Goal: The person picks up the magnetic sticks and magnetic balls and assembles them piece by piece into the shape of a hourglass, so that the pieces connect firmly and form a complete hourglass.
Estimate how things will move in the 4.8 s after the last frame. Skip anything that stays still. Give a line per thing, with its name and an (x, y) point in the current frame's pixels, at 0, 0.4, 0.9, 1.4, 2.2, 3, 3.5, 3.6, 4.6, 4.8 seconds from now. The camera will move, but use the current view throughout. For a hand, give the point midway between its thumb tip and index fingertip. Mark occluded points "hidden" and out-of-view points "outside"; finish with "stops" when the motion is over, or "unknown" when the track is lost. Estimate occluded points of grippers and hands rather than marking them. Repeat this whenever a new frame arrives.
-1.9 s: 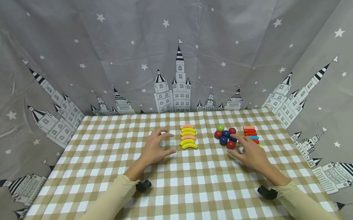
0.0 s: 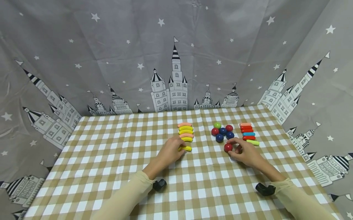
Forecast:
yellow curved magnetic stick: (185, 148) (185, 148) (182, 149) (178, 150) (179, 153) (173, 155) (171, 156) (171, 156) (170, 166) (172, 166)
red magnetic ball: (228, 148) (229, 147) (219, 150) (202, 150) (190, 152) (182, 152) (179, 153) stops
yellow curved magnetic stick: (186, 139) (186, 139) (186, 139) (186, 139) (186, 139) (186, 139) (186, 139) (186, 139) (192, 144) (192, 145)
left hand: (181, 148) (182, 148) (178, 149) (176, 150) (176, 153) (172, 154) (172, 152) stops
right hand: (221, 148) (221, 148) (212, 151) (196, 151) (183, 151) (175, 151) (179, 141) (179, 141) (186, 146) (185, 146)

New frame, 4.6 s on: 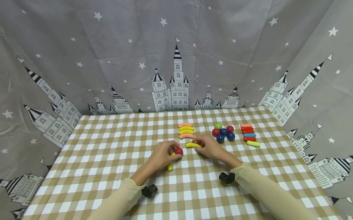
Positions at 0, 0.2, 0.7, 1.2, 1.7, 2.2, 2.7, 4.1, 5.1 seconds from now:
yellow curved magnetic stick: (170, 166) (172, 166) (173, 166) (174, 166) (174, 167) (176, 168) (176, 169) (181, 172) (185, 170)
red magnetic ball: (179, 152) (178, 152) (179, 152) (179, 152) (179, 151) (177, 152) (177, 152) hidden (177, 159)
yellow curved magnetic stick: (193, 145) (193, 145) (194, 145) (192, 147) (189, 148) (187, 148) (187, 148) (185, 149) (182, 146)
right hand: (187, 146) (185, 146) (185, 147) (184, 148) (181, 149) (180, 148) (180, 147) (211, 139) (211, 141)

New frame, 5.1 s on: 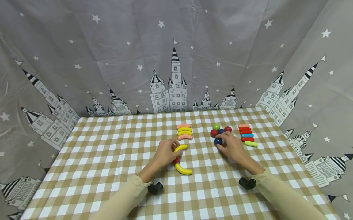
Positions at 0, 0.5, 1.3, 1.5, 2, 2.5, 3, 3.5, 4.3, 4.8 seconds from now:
red magnetic ball: (176, 160) (176, 162) (175, 162) (175, 162) (175, 162) (174, 163) (172, 165) (171, 167) stops
yellow curved magnetic stick: (180, 147) (179, 148) (178, 147) (178, 148) (177, 148) (177, 148) (174, 149) (173, 152) (172, 152) (170, 154)
dark blue magnetic ball: (218, 142) (212, 145) (196, 146) (194, 145) (187, 146) (187, 146) (184, 147) (181, 148) (180, 148) (178, 147)
right hand: (209, 142) (204, 145) (189, 145) (187, 145) (180, 146) (179, 146) (177, 146) (182, 137) (182, 137) (187, 141)

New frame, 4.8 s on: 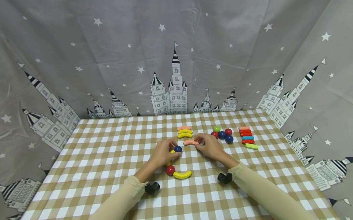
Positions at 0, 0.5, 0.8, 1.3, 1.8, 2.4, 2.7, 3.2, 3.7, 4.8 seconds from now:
yellow curved magnetic stick: (183, 175) (182, 175) (183, 175) (185, 175) (186, 175) (188, 174) (191, 175) (191, 174) (194, 171) (195, 169)
red magnetic ball: (170, 170) (170, 170) (171, 170) (172, 171) (173, 172) (175, 173) (178, 174) (178, 174) (181, 174) (184, 173)
yellow curved magnetic stick: (170, 156) (170, 156) (170, 157) (170, 159) (170, 160) (171, 163) (172, 165) (172, 165) (173, 166) (174, 167)
pink curved magnetic stick: (191, 142) (192, 143) (192, 143) (194, 144) (191, 146) (188, 148) (187, 149) (186, 148) stops
right hand: (187, 143) (185, 142) (183, 142) (184, 144) (183, 147) (179, 148) (179, 149) (179, 148) (180, 147) (200, 140)

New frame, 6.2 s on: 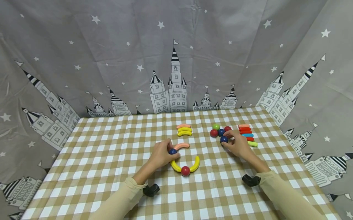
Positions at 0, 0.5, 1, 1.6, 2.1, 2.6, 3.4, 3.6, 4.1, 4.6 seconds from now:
yellow curved magnetic stick: (196, 165) (196, 165) (196, 165) (196, 165) (196, 165) (196, 165) (196, 165) (196, 165) (194, 165) (197, 157)
red magnetic ball: (185, 171) (185, 171) (185, 171) (185, 171) (185, 171) (185, 171) (185, 171) (185, 171) (185, 171) (194, 168)
yellow curved magnetic stick: (175, 166) (175, 166) (175, 166) (175, 166) (175, 166) (175, 166) (175, 166) (175, 166) (175, 166) (181, 170)
dark blue magnetic ball: (173, 152) (172, 152) hidden hidden hidden hidden hidden hidden hidden (173, 160)
dark blue magnetic ball: (224, 140) (212, 144) (211, 144) (208, 144) (198, 145) (192, 146) (191, 146) (190, 146) stops
left hand: (170, 152) (170, 153) (174, 147) (177, 144) (177, 144) (176, 144) (177, 143) (176, 143) (175, 144) (174, 146)
right hand: (216, 139) (204, 144) (203, 144) (200, 144) (191, 144) (184, 146) (185, 145) (187, 148) (186, 154) (189, 150)

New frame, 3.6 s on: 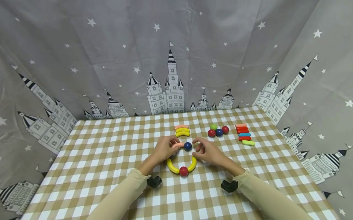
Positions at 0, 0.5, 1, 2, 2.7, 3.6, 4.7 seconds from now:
yellow curved magnetic stick: (193, 165) (192, 165) (195, 158) (195, 150) (193, 149) (192, 148) (190, 143)
red magnetic ball: (184, 171) (184, 171) (192, 169) (198, 162) (198, 160) (199, 157) (199, 149)
yellow curved magnetic stick: (172, 167) (172, 167) (180, 171) (187, 170) (189, 169) (192, 168) (198, 161)
dark blue magnetic ball: hidden hidden (171, 161) (175, 165) (177, 166) (179, 167) (186, 165)
pink curved magnetic stick: (176, 145) (175, 145) (175, 148) (174, 154) (175, 156) (174, 158) (177, 159)
dark blue magnetic ball: (188, 146) (186, 146) (185, 146) (183, 146) (182, 146) (181, 147) (179, 146)
right hand: (185, 149) (184, 155) (187, 151) (184, 147) (184, 147) (204, 142) (239, 142)

